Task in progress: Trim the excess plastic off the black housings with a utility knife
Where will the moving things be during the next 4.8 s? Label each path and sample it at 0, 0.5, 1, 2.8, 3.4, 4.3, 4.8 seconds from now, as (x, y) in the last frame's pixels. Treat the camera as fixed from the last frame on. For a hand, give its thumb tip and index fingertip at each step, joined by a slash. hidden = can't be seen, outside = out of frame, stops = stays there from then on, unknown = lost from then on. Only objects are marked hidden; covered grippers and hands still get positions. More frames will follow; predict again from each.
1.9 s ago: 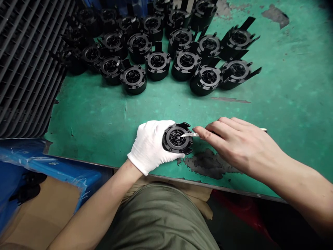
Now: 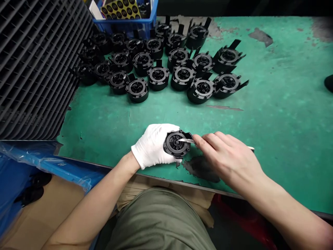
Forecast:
round black plastic housing: (177, 144) (178, 144) (178, 144) (175, 144) (175, 142) (177, 152) (179, 152)
slim metal utility knife: (191, 141) (192, 145) (191, 147) (189, 149) (191, 148) (195, 160) (195, 159)
left hand: (182, 161)/(180, 134) (183, 159)/(179, 132) (184, 160)/(179, 131) (178, 164)/(179, 133) (182, 158)/(177, 130) (187, 174)/(181, 142) (192, 175)/(180, 144)
right hand: (208, 144)/(195, 137) (213, 151)/(197, 141) (213, 159)/(198, 145) (209, 164)/(196, 148) (206, 159)/(198, 146) (202, 167)/(199, 155) (204, 168)/(201, 155)

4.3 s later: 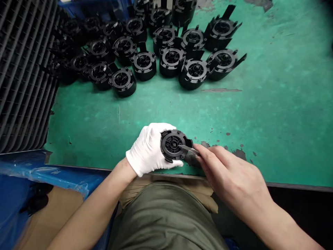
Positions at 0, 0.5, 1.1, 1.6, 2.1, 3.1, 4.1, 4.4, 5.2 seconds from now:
round black plastic housing: (174, 144) (175, 145) (176, 145) (176, 145) (177, 145) (177, 146) (176, 144) (157, 129) (162, 131)
slim metal utility knife: (193, 151) (193, 150) (194, 150) (195, 153) (201, 155) (193, 150) (208, 152) (229, 140) (208, 140)
left hand: (186, 167)/(177, 134) (191, 168)/(177, 136) (191, 169)/(178, 134) (190, 167)/(178, 136) (185, 162)/(179, 130) (189, 168)/(179, 137) (190, 169)/(176, 129) (165, 147)/(158, 127) (159, 151)/(145, 118)
right hand: (202, 158)/(197, 146) (204, 158)/(199, 146) (206, 159)/(199, 146) (205, 161)/(199, 150) (203, 161)/(201, 150) (206, 158)/(199, 146) (213, 161)/(206, 150) (231, 151)/(225, 140) (210, 149)/(205, 137)

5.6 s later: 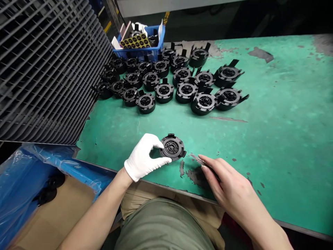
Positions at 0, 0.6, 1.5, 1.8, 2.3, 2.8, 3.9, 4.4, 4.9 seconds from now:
slim metal utility knife: (200, 161) (187, 166) (191, 147) (186, 150) (184, 149) (192, 151) (190, 152) stops
left hand: (171, 160)/(161, 147) (171, 160)/(163, 145) (168, 156)/(165, 137) (168, 156)/(166, 139) (168, 156)/(166, 138) (167, 152)/(166, 139) (178, 169)/(177, 133) stops
right hand: (204, 170)/(199, 157) (193, 174)/(186, 166) (199, 152)/(194, 145) (192, 153)/(191, 149) (201, 153)/(187, 149) (199, 153)/(191, 151) (196, 156)/(193, 149) (208, 160)/(195, 152) (211, 161)/(199, 157)

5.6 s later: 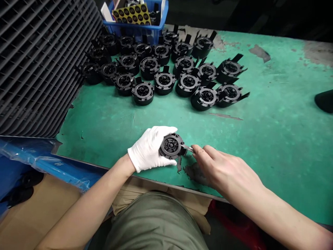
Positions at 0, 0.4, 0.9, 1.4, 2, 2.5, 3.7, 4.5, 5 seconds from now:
round black plastic housing: (172, 145) (171, 146) (172, 146) (172, 145) (171, 142) (174, 144) (175, 144) (178, 144) (179, 144)
slim metal utility knife: (189, 149) (189, 150) (190, 148) (189, 148) (194, 141) (194, 152) (190, 148) (205, 145) (197, 145)
left hand: (177, 166)/(176, 130) (177, 166)/(176, 130) (178, 166)/(175, 130) (178, 167)/(175, 130) (182, 159)/(169, 126) (184, 162)/(172, 132) (185, 160)/(174, 134) (175, 160)/(183, 130) (181, 166)/(190, 124)
right hand: (208, 158)/(196, 150) (215, 158)/(195, 148) (200, 152)/(195, 146) (214, 157)/(194, 145) (202, 146)/(196, 139) (204, 157)/(197, 146) (209, 154)/(195, 146) (211, 152)/(201, 140) (205, 148)/(198, 141)

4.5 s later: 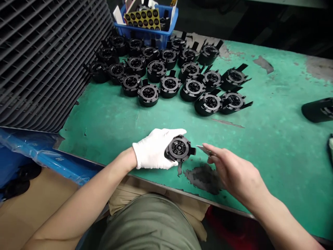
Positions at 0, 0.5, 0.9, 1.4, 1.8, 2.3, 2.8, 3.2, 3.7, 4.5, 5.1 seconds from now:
slim metal utility knife: (207, 151) (199, 150) (196, 149) (196, 148) (196, 148) (196, 146) (196, 150) (197, 150) (196, 150) (199, 150) (196, 149)
left hand: (175, 163)/(186, 134) (181, 170)/(193, 129) (181, 170)/(191, 131) (181, 169)/(192, 133) stops
right hand: (212, 158)/(203, 146) (207, 154)/(199, 146) (214, 151)/(199, 146) (210, 148)/(197, 145) (208, 147)/(198, 143) (205, 146)/(197, 140) (215, 150)/(200, 144) (217, 151)/(201, 145) (214, 151)/(200, 144) stops

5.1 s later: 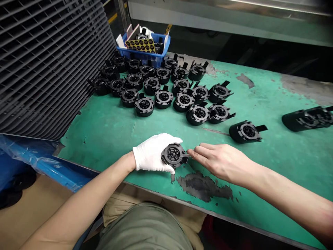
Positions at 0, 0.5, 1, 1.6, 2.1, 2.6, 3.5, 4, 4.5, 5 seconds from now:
round black plastic housing: (173, 155) (173, 155) (173, 148) stops
slim metal utility knife: (187, 155) (186, 155) (190, 158) (189, 153) (186, 150) (185, 150) (185, 151) (194, 146) (185, 148) (183, 149)
left hand: (175, 175)/(181, 141) (175, 175)/(181, 142) (181, 170)/(169, 142) (177, 164)/(173, 137) (177, 164)/(175, 138) (178, 164)/(174, 142) (179, 167)/(174, 140) (179, 164)/(163, 144) (175, 163)/(172, 130) (176, 164)/(174, 131)
right hand: (202, 155)/(190, 151) (199, 153)/(188, 152) (198, 164)/(190, 153) (195, 158)/(191, 148) (203, 159)/(190, 148) (207, 159)/(190, 149) (209, 163)/(190, 150) (199, 154)/(193, 144) (193, 156)/(188, 148) (193, 157)/(185, 148)

